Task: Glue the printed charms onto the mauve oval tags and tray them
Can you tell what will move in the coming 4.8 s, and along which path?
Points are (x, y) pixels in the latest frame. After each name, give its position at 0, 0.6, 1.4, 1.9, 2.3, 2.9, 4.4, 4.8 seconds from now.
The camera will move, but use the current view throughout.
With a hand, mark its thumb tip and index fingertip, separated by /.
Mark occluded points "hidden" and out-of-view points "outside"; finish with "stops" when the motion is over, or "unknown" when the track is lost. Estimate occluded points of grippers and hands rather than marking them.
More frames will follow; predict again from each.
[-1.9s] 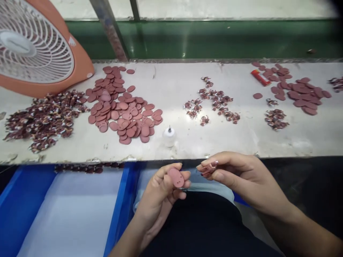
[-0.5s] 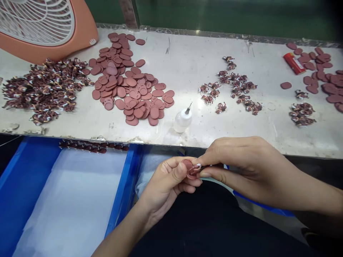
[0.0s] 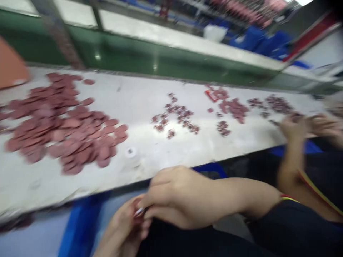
mauve oval tag: (137, 211) (146, 204) (132, 227) (127, 232) (121, 215) (113, 248) (115, 236) (124, 212)
printed figure charm: (139, 212) (148, 204) (142, 239) (139, 249) (129, 220) outside (133, 246) (129, 208)
left hand: (139, 204)/(144, 198) (145, 199)/(150, 199) (130, 230)/(144, 214) (126, 242)/(139, 216) (111, 217)/(134, 211) outside/(122, 228) (122, 254)/(129, 217) (110, 208)/(138, 200)
right hand: (146, 218)/(138, 212) (151, 206)/(145, 207) (156, 231)/(139, 238) (158, 238)/(131, 248) (141, 224)/(124, 208) (151, 248)/(130, 248) (149, 226)/(136, 237) (137, 218)/(123, 205)

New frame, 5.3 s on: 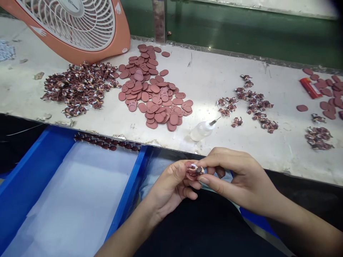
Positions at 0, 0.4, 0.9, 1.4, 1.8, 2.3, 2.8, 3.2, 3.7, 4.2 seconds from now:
mauve oval tag: (191, 171) (192, 153) (164, 154) (114, 154) (116, 151) hidden hidden hidden hidden hidden
printed figure charm: (196, 170) (189, 161) (155, 160) (109, 158) (111, 155) hidden hidden hidden hidden hidden
mauve oval tag: hidden hidden hidden hidden hidden hidden hidden (146, 117) (192, 162) (178, 164)
printed figure charm: (169, 34) (169, 34) (169, 34) (169, 34) (169, 34) (169, 34) (225, 39) (229, 54) (237, 82) (237, 82)
left hand: (185, 162)/(200, 169) (175, 162)/(177, 157) (158, 161)/(156, 162) (113, 154)/(112, 154) (116, 153)/(112, 153) (113, 139)/(103, 135) (154, 121)/(158, 115) (141, 117)/(146, 116) (183, 162)/(192, 157) (175, 166)/(183, 157)
right hand: (201, 175)/(193, 168) (196, 166)/(193, 161) (170, 175)/(167, 171) (188, 175)/(185, 175) (190, 172)/(187, 172) (221, 141)/(220, 142) (218, 44)/(223, 39) (231, 21)/(222, 43) (216, 178)/(205, 157) (201, 143)/(211, 122)

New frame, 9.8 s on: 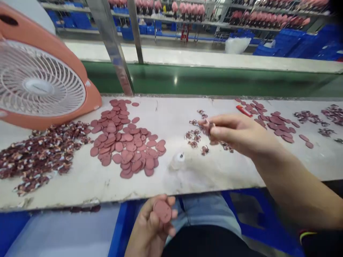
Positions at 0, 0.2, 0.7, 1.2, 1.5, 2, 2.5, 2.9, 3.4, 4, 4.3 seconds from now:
mauve oval tag: (162, 211) (183, 226) (185, 242) (185, 240) (184, 240) (183, 248) (181, 244) (177, 242) (171, 245) (164, 250) (165, 245)
printed figure charm: (207, 126) (207, 203) (193, 232) (193, 238) (191, 240) outside outside (187, 254) outside outside outside
left hand: (164, 213)/(168, 199) (179, 222)/(184, 210) (182, 235)/(191, 231) (182, 233)/(193, 231) (183, 234)/(192, 233) (183, 246)/(188, 234) (182, 243)/(186, 231) (177, 239)/(182, 229) (168, 246)/(178, 230) (157, 256)/(172, 235) (160, 248)/(173, 232)
right hand: (205, 131)/(199, 127) (208, 209)/(199, 202) (199, 236)/(189, 235) (201, 242)/(191, 253) (200, 245)/outside (203, 251)/outside (202, 253)/outside (198, 248)/outside (187, 256)/outside outside outside

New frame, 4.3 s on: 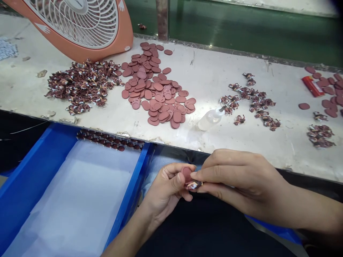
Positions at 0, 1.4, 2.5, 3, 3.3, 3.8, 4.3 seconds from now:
mauve oval tag: (187, 175) (161, 149) hidden hidden hidden hidden hidden
printed figure charm: (193, 185) (155, 161) (119, 153) hidden hidden hidden hidden
mauve oval tag: hidden hidden hidden hidden hidden (197, 143) (196, 178)
needle-tip glue bottle: (210, 120) (210, 120) (210, 120) (210, 120) (210, 118) (228, 130) (228, 144)
left hand: (185, 174)/(194, 170) (162, 159)/(159, 161) (125, 151)/(122, 152) (116, 143)/(107, 138) (179, 123)/(173, 113) (193, 139)/(195, 145) (193, 175)/(203, 174)
right hand: (203, 187)/(191, 182) (164, 161)/(161, 157) (196, 165)/(193, 162) (216, 139)/(228, 122) (198, 127)/(207, 112) (202, 141)/(210, 131) (217, 160)/(218, 136)

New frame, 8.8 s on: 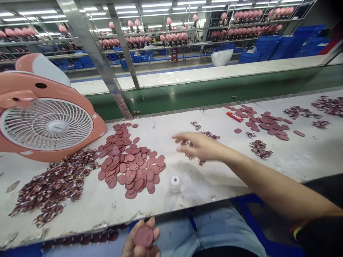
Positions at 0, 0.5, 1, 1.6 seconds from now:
printed figure charm: (136, 113) (150, 116) (170, 122) (188, 253)
right hand: (173, 151)/(168, 139) (135, 112)/(137, 109) (176, 119)/(175, 122) (194, 254)/(185, 251)

